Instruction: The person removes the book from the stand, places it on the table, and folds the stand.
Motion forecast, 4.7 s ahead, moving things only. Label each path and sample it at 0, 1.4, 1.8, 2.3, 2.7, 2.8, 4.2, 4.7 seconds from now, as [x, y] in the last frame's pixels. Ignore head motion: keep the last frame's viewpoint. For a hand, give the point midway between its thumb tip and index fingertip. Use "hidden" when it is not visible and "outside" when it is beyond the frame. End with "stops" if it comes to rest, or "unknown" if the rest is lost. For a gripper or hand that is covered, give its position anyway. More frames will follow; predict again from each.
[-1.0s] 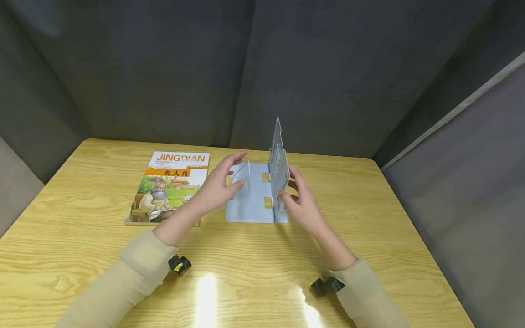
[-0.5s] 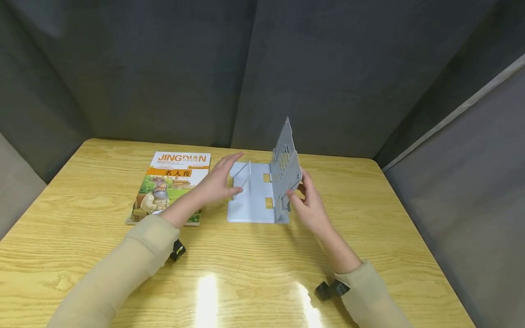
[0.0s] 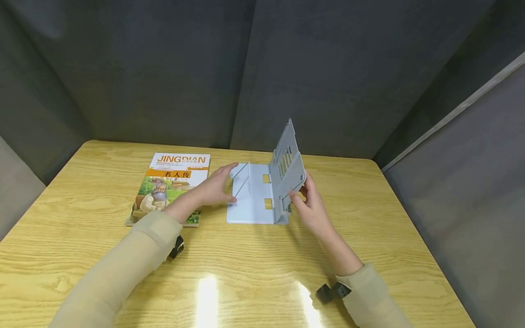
left hand: [246, 181] [246, 186] [247, 186] [248, 187] [248, 188] [248, 188] [246, 186] [241, 168]
right hand: [301, 179] [301, 179] [301, 180] [301, 180] [300, 180] [300, 180] [297, 181] [283, 180]

